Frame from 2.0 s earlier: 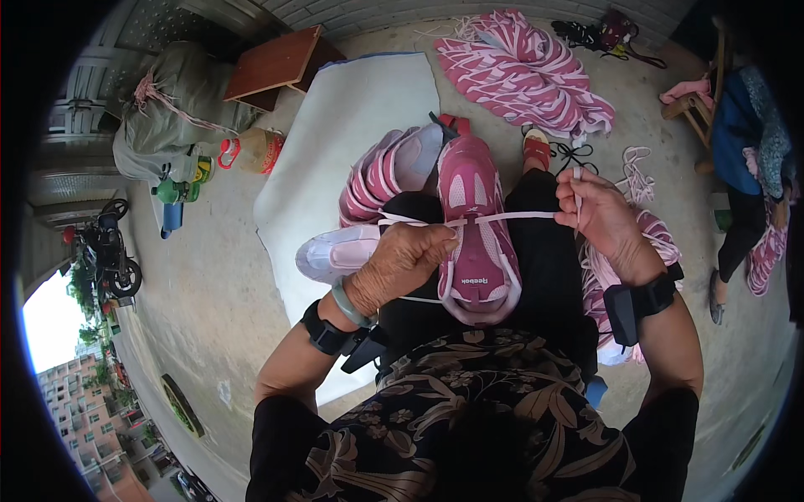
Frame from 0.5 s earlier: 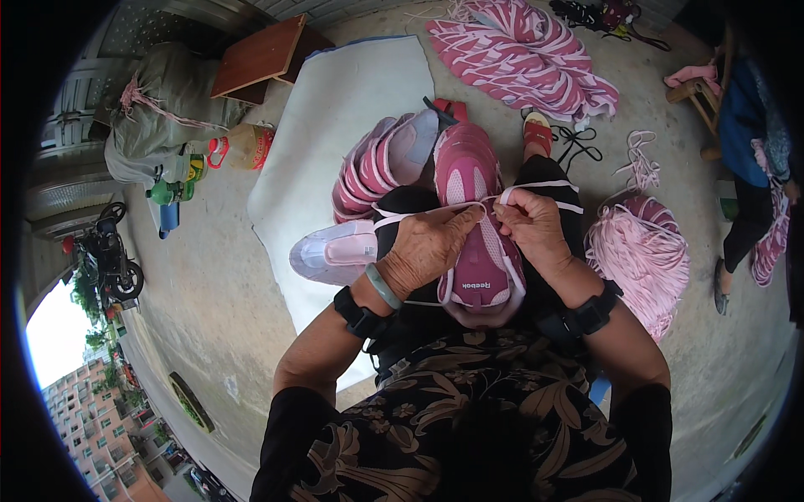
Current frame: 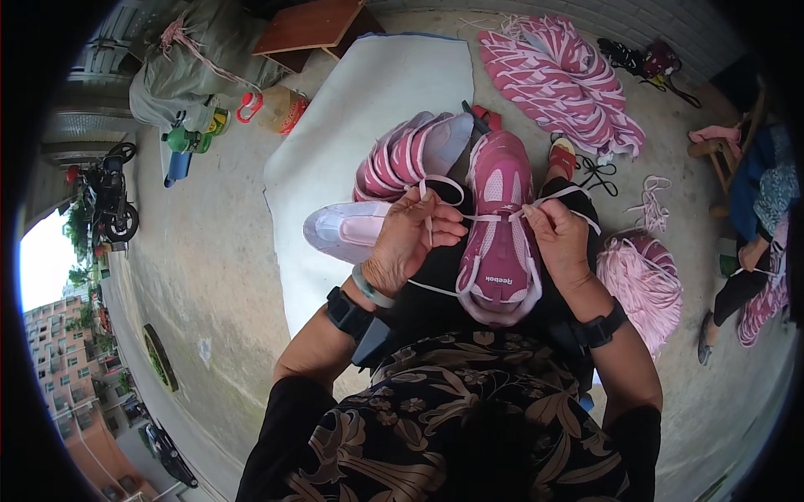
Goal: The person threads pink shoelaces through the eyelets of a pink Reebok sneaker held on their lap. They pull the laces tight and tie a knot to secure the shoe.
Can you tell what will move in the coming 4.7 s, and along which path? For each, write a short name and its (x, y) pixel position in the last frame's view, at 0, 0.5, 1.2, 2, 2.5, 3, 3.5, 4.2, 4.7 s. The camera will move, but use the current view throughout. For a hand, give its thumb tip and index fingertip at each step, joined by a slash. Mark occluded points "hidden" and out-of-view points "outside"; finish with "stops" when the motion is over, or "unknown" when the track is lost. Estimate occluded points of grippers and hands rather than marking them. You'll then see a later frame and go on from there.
pink shoelace: (500, 217) (507, 213) (491, 218) (494, 203) (500, 204) (500, 196) (481, 193) (486, 199) (479, 193)
left hand: (431, 192)/(440, 197) (470, 191)/(477, 187) (479, 227)/(483, 226) (483, 203)/(485, 201) (489, 206)/(479, 185) (495, 222)/(485, 197) (486, 221)/(479, 203) (478, 226)/(474, 209) (483, 226)/(495, 220)
right hand: (527, 208)/(534, 211) (478, 234)/(484, 227) (500, 252)/(502, 237) (506, 241)/(511, 208) (500, 249)/(510, 208) (502, 235)/(507, 199) (493, 237)/(498, 204) (497, 225)/(504, 202) (493, 227)/(489, 214)

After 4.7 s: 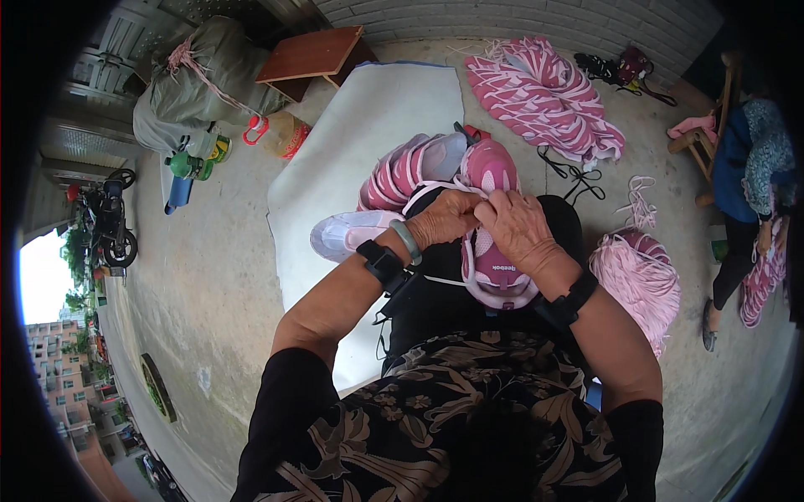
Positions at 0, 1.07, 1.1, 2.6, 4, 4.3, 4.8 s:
pink shoelace: (475, 192) (515, 214) (514, 215) (483, 208) (508, 209) (510, 211) (525, 219)
left hand: (481, 222)/(491, 217) (482, 216)/(486, 197) (481, 215)/(485, 200) (443, 188)/(447, 195) (505, 218)/(471, 147) (501, 218)/(482, 152) (508, 221)/(509, 213)
right hand: (490, 221)/(486, 209) (637, 332)/(639, 337) (631, 326)/(633, 330) (531, 256)/(541, 259) (521, 224)/(516, 196) (528, 221)/(515, 198) (536, 224)/(521, 220)

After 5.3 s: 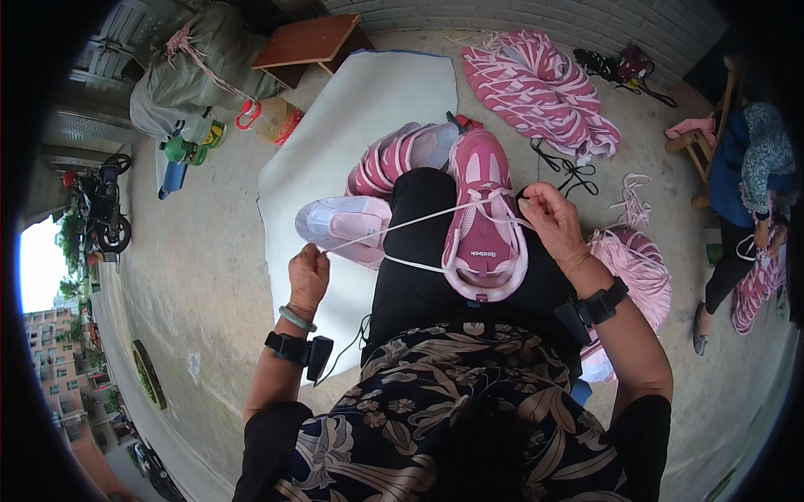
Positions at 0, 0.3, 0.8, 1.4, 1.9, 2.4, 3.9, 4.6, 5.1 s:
left hand: (323, 253)/(319, 257) (242, 334)/(248, 335) (399, 163)/(406, 157) (478, 199)/(471, 193) (475, 188)/(470, 184) (394, 149)/(398, 157) (167, 285)/(174, 291) (152, 316)/(156, 323) (268, 148)/(279, 153)
right hand: (519, 206)/(525, 193) (498, 196)/(496, 187) (501, 199)/(504, 192) (502, 200)/(505, 191) (498, 201)/(498, 184) (529, 178)/(528, 176) (536, 145)/(525, 156) (542, 226)/(535, 218) unknown

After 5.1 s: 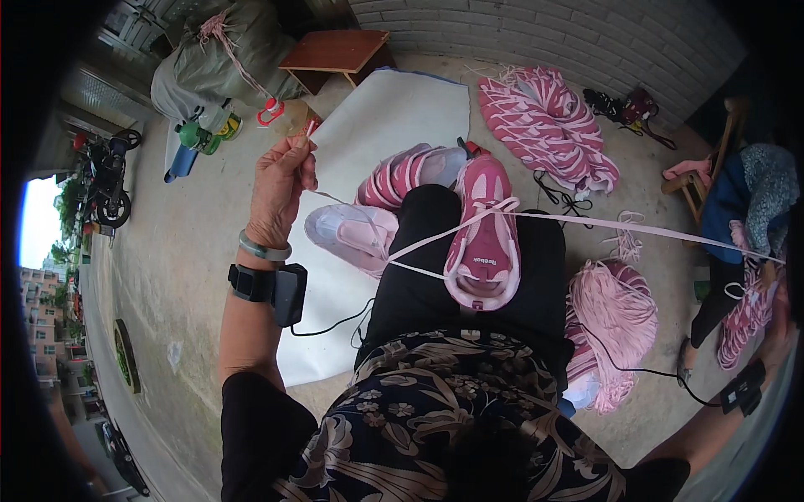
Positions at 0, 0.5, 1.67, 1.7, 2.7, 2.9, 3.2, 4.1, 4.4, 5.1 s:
pink shoelace: (487, 211) (488, 214) (486, 188) (486, 189) (542, 251) (518, 295) (545, 298) (491, 249) (492, 248) (493, 239)
left hand: (302, 139)/(312, 147) (435, 165)/(443, 179) (481, 181)/(472, 182) (481, 182)/(472, 182) (532, 283)/(549, 256) (513, 309)/(517, 302) (527, 303)/(519, 299) stops

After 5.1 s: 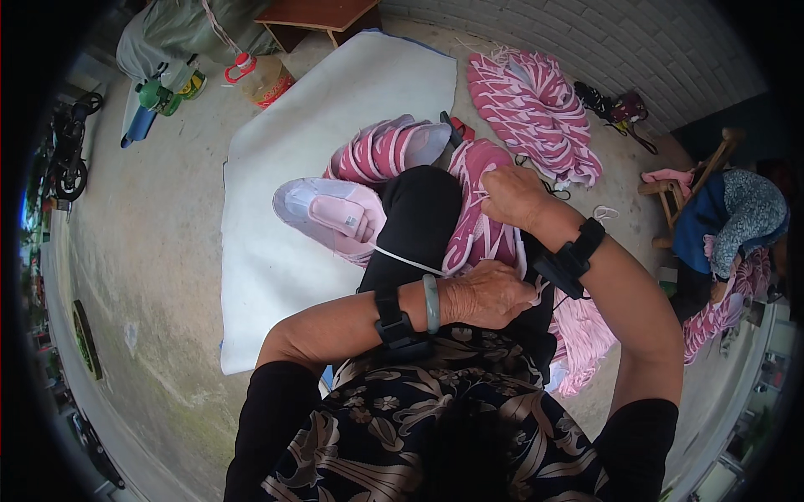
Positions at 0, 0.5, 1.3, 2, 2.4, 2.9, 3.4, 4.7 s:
pink Reebok sneaker upper: (484, 216) (485, 220) (494, 216) (489, 223) (481, 224) (486, 223) (482, 223) (501, 220)
pink shoelace: (492, 232) (489, 232) (545, 264) (511, 287) (485, 213) (494, 225) (488, 226) (504, 213)
left hand: (524, 307)/(516, 301) (520, 307)/(517, 302) (551, 295)/(561, 288) (452, 301)/(467, 288) (357, 210)/(353, 210) (479, 240)/(484, 207) (467, 245)/(476, 215) (97, 188)/(96, 192)
right hand: (492, 198)/(495, 195) (474, 187)/(474, 183) (515, 222)/(516, 223) (566, 312)/(571, 312) (569, 274)/(581, 266) (510, 266)/(515, 230) (503, 270)/(510, 234) (724, 349)/(721, 344)

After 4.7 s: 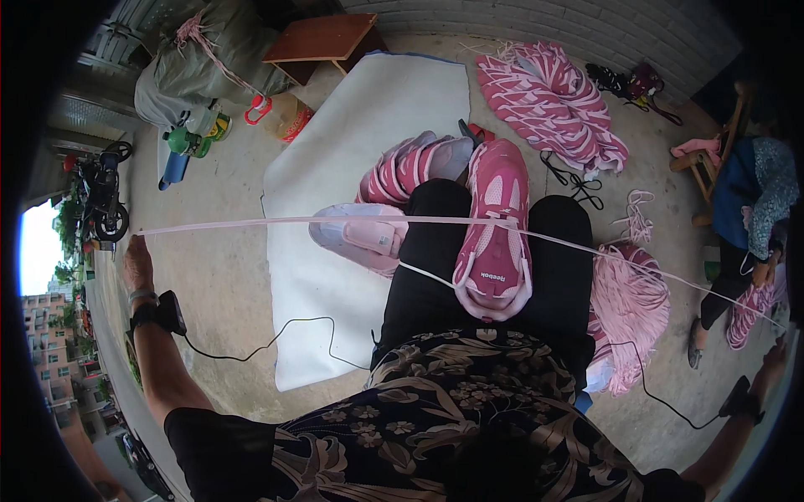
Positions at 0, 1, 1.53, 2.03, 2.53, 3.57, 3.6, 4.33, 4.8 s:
pink shoelace: (496, 222) (502, 227) (499, 227) (499, 227) (492, 218) (492, 213) (492, 210) (481, 209) (484, 211)
left hand: (141, 234)/(141, 237) (451, 197)/(458, 210) (443, 229)/(451, 247) (450, 205)/(450, 226) (478, 208)/(474, 211) (491, 234)/(463, 218) (492, 237)/(466, 218) (482, 239)/(474, 215) (469, 232)/(480, 218)
right hand: (767, 329)/(765, 325) (535, 226)/(531, 223) (530, 225)/(531, 222) (526, 237)/(535, 237) (503, 245)/(506, 217) (533, 259)/(534, 242) (533, 256)/(534, 240) (486, 225)/(489, 218) (490, 231)/(489, 223)

